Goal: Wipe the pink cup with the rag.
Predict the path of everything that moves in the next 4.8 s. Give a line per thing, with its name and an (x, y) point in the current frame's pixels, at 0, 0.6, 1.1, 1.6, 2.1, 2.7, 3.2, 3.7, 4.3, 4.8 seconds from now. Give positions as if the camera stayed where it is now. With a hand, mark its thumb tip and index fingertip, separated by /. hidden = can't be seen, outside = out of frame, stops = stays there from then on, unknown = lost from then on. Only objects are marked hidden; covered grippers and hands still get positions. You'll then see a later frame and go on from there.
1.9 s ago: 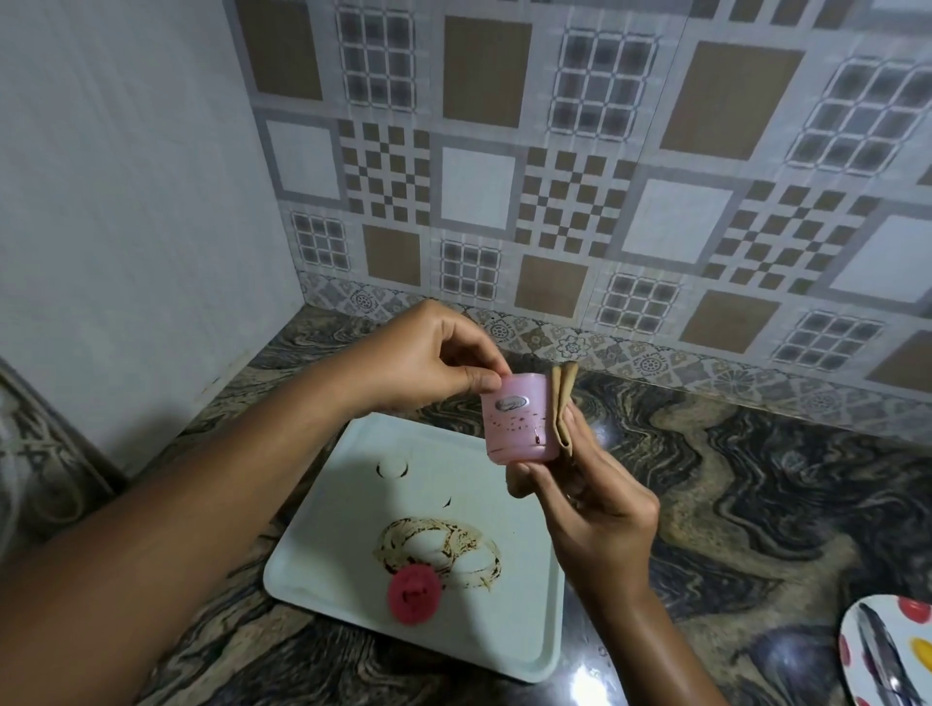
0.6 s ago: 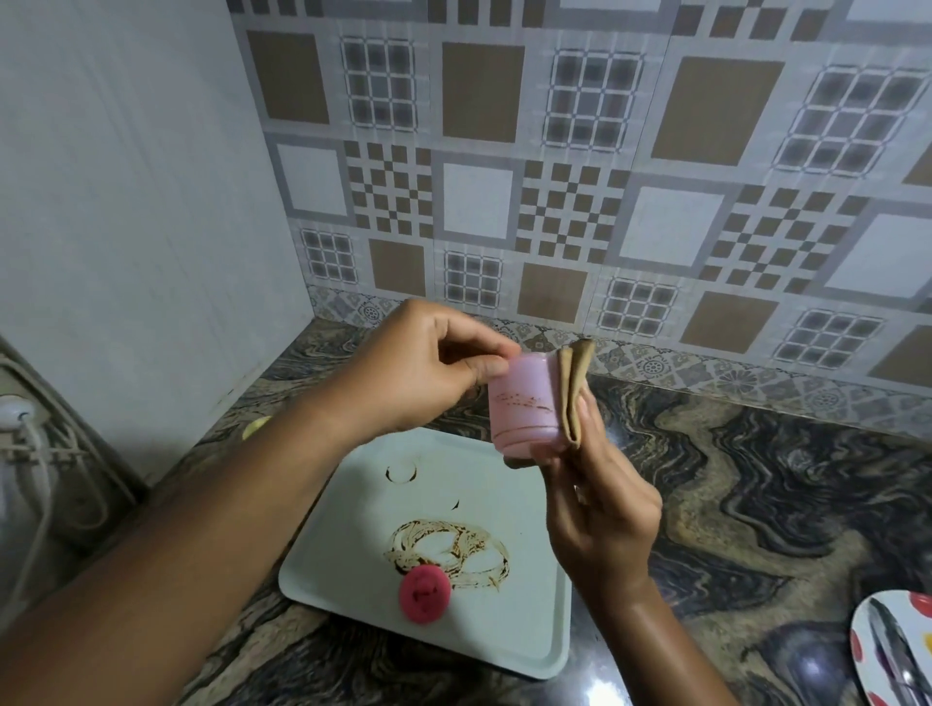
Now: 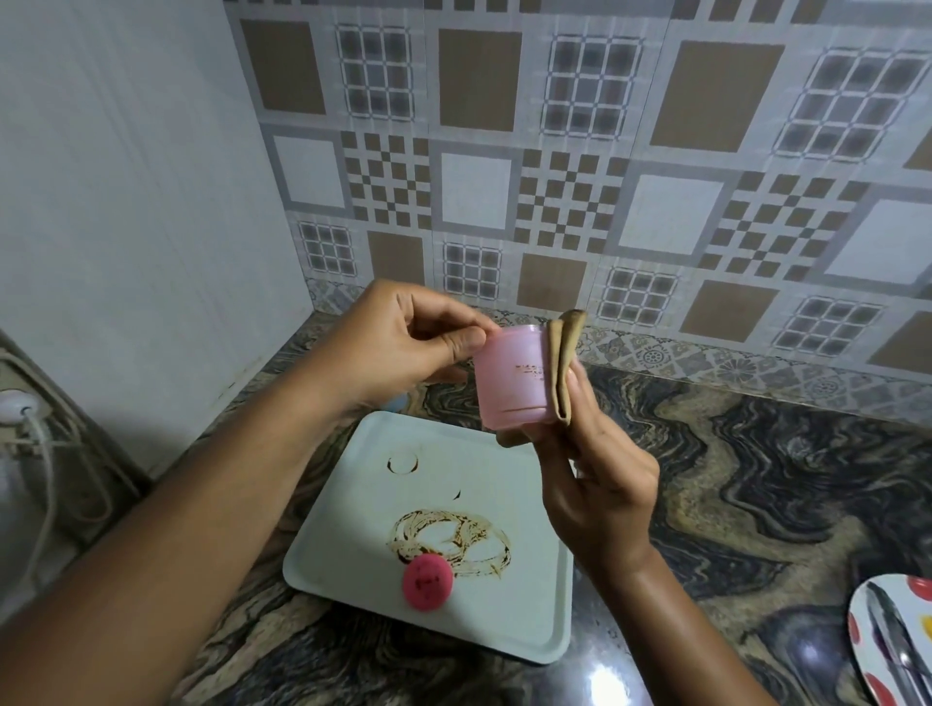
pink plastic cup: (514, 377) (514, 382) (528, 392) (522, 406) (542, 391) (526, 378) (513, 377) (499, 380) (537, 365) (564, 367)
folded brown rag: (562, 367) (558, 371) (569, 381) (560, 388) (590, 379) (569, 366) (557, 361) (547, 369) (594, 351) (620, 354)
left hand: (477, 343)/(496, 329) (510, 340)/(502, 340) (524, 354)/(538, 336) (536, 356)/(543, 341) (537, 345)/(551, 323) (498, 340)/(519, 323) (488, 335)/(513, 317) (493, 332)/(523, 301) (495, 323)/(513, 309) (532, 330)/(549, 316)
right hand: (545, 411)/(579, 371) (544, 422)/(574, 380) (556, 424)/(583, 383) (547, 433)/(576, 389) (561, 426)/(604, 383) (540, 422)/(589, 376) (539, 416)/(569, 371) (538, 420)/(563, 373) (568, 407)/(607, 359) (604, 404)/(634, 363)

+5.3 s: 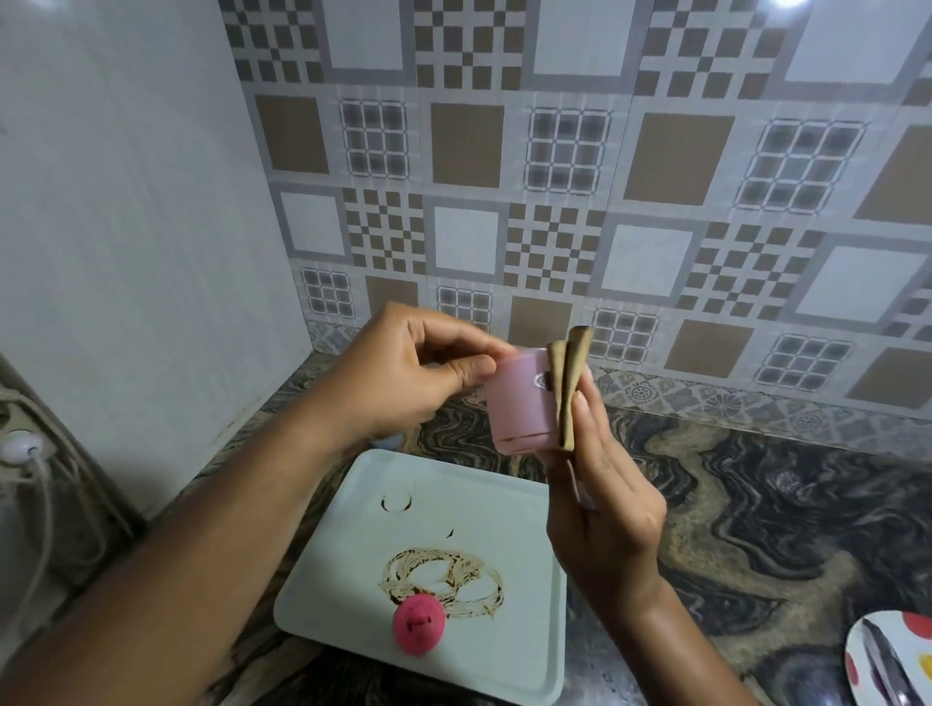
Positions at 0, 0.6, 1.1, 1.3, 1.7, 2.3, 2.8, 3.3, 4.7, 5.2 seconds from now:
pink plastic cup: (521, 402) (487, 412) (512, 395) (499, 410) (527, 395) (523, 392) (488, 402) (483, 397) (487, 390) (465, 406)
folded brown rag: (568, 386) (527, 396) (562, 380) (542, 396) (579, 383) (573, 378) (528, 390) (527, 381) (529, 372) (508, 386)
left hand: (489, 370)/(514, 350) (480, 367)/(496, 353) (477, 364)/(500, 340) (517, 364)/(537, 342) (494, 359)/(513, 342) (506, 349)/(519, 341) (479, 368)/(487, 356) (458, 360)/(475, 349) (462, 360)/(482, 334) (474, 359)/(488, 348)
right hand: (558, 438)/(584, 395) (528, 448)/(543, 399) (549, 432)/(573, 388) (533, 446)/(549, 400) (556, 435)/(588, 389) (562, 431)/(576, 387) (524, 438)/(533, 394) (515, 431)/(534, 390) (520, 427)/(541, 385) (517, 446)/(487, 401)

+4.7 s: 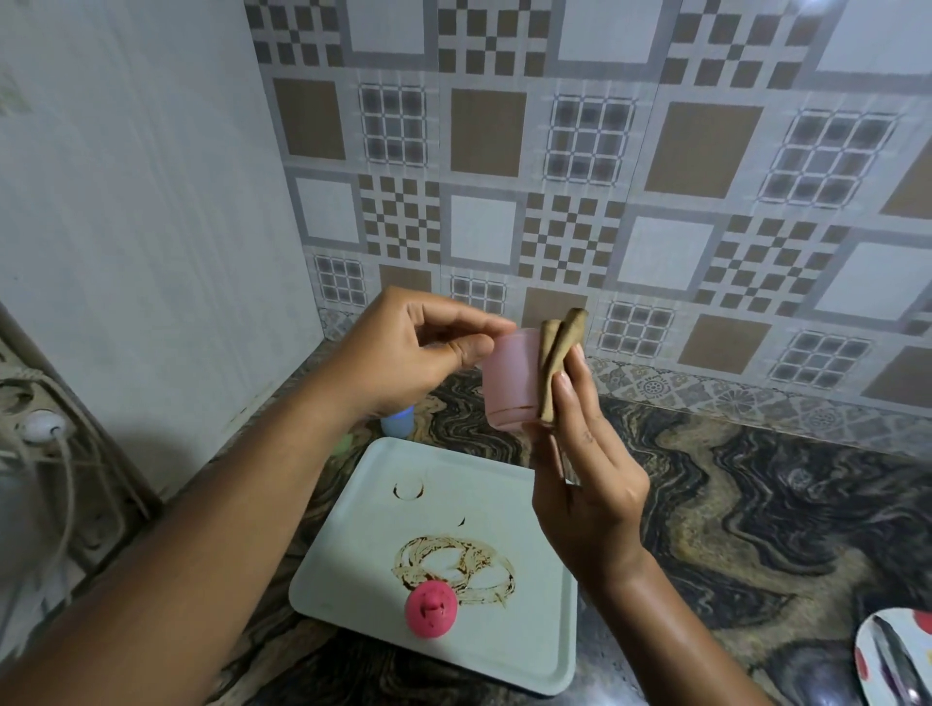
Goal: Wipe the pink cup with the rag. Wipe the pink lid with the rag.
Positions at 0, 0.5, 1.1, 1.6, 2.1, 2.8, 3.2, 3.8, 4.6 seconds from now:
pink plastic cup: (514, 378) (493, 393) (504, 377) (471, 375) (467, 389) (436, 381) (438, 391) (439, 408) (441, 415)
folded brown rag: (556, 361) (533, 375) (555, 356) (514, 376) (513, 368) (481, 391) (473, 398) (469, 420) (478, 487)
left hand: (490, 348)/(510, 322) (502, 347)/(517, 335) (468, 359)/(482, 347) (441, 343)/(459, 334) (426, 359)/(452, 343) (421, 381)/(428, 377) (427, 409)/(433, 415) (440, 419)/(443, 422) (435, 476)/(435, 475)
right hand: (545, 416)/(569, 374) (540, 435)/(513, 389) (522, 417)/(559, 366) (521, 431)/(531, 377) (501, 424)/(527, 365) (494, 374)/(485, 382) (478, 381)/(477, 410) (478, 399)/(469, 422) (493, 465)/(471, 491)

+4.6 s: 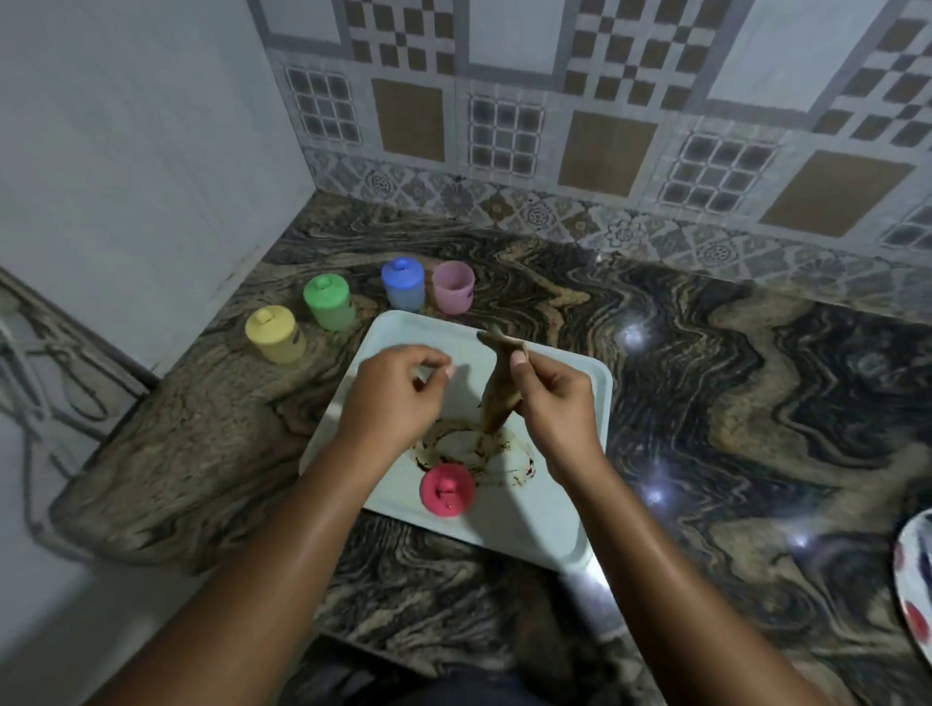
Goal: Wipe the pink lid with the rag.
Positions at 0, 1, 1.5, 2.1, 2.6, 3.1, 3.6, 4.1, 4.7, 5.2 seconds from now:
folded brown rag: (499, 378) (494, 477) (495, 418) (497, 374) (518, 374) (508, 390) (508, 375) stops
pink lid with knob: (447, 489) (462, 459) (477, 424) (468, 384) (487, 390) (474, 375) (483, 400) (475, 387) (477, 385) (474, 372)
left hand: (449, 365)/(449, 362) (457, 452)/(455, 450) (452, 441)/(466, 421) (454, 397)/(484, 384) (485, 409)/(504, 387) (462, 379)/(498, 361) (464, 389)/(508, 382) (456, 381)/(496, 371) (456, 373)/(498, 365) (457, 377)/(500, 355)
right hand: (520, 354)/(492, 383) (509, 456)/(482, 438) (524, 417)/(492, 393) (526, 409)/(497, 369) (542, 417)/(520, 372) (534, 430)/(517, 389) (534, 401)/(510, 363) (534, 411)/(515, 375) (532, 406)/(514, 367) (531, 411)/(516, 365)

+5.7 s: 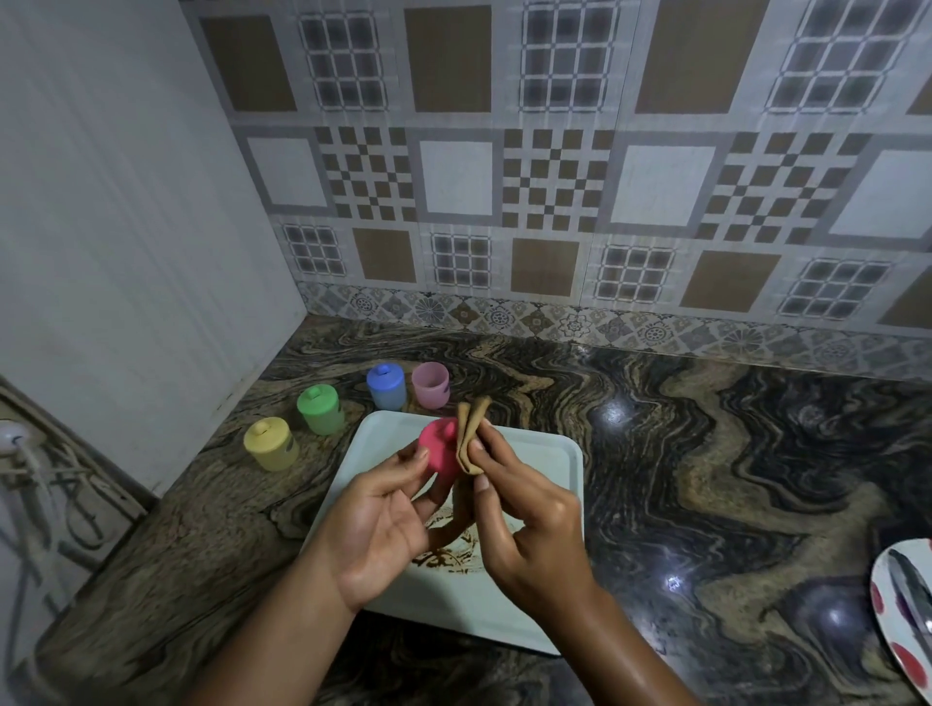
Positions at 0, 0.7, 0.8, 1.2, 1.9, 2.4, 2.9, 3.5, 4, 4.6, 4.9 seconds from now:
folded brown rag: (469, 444) (476, 438) (476, 427) (460, 432) (461, 423) (477, 437) (472, 436) (471, 440) (465, 437) (468, 418) (478, 432)
pink lid with knob: (444, 448) (454, 456) (461, 465) (448, 465) (456, 468) (448, 443) (446, 445) (447, 436) (438, 431) (441, 431) (447, 438)
left hand: (434, 453)/(458, 435) (445, 467)/(465, 443) (458, 489)/(478, 455) (437, 462)/(466, 443) (434, 460)/(468, 449) (430, 436)/(461, 432) (431, 438)/(464, 423) (434, 450)/(461, 430) (432, 448)/(447, 432) (434, 449)/(453, 427) (437, 449)/(455, 435)
right hand: (486, 475)/(473, 440) (490, 477)/(481, 438) (499, 464)/(485, 430) (484, 476)/(472, 433) (486, 450)/(461, 422) (497, 465)/(477, 434) (490, 464)/(476, 430) (488, 469)/(477, 437) (482, 474)/(469, 435) (481, 460)/(472, 420) (488, 464)/(478, 427)

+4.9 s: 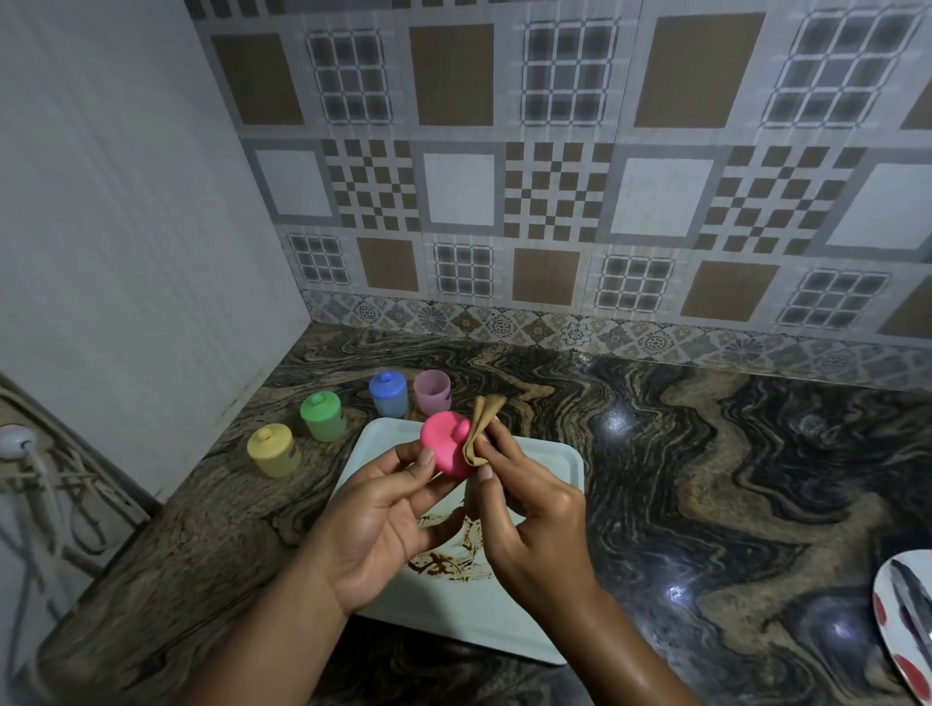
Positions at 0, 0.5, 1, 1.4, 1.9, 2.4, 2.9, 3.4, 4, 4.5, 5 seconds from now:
folded brown rag: (479, 438) (461, 442) (468, 410) (448, 433) (461, 438) (467, 459) (471, 451) (481, 441) (470, 453) (460, 460) (466, 473)
pink lid with knob: (449, 444) (436, 446) (463, 483) (443, 473) (441, 469) (438, 468) (447, 467) (452, 458) (442, 437) (429, 442) (436, 459)
left hand: (439, 455)/(457, 441) (426, 451)/(444, 447) (438, 479)/(463, 472) (421, 458)/(446, 455) (418, 455)/(445, 448) (420, 457)/(443, 451) (428, 462)/(453, 460) (446, 475)/(459, 456) (455, 477)/(460, 446) (425, 460)/(438, 456) (408, 463)/(412, 438)
right hand: (488, 470)/(479, 433) (469, 485)/(463, 443) (496, 441)/(472, 417) (479, 461)/(452, 435) (478, 485)/(467, 443) (478, 503)/(466, 462) (497, 480)/(475, 450) (490, 480)/(479, 445) (479, 498)/(468, 459) (477, 489)/(458, 461) (498, 457)/(462, 485)

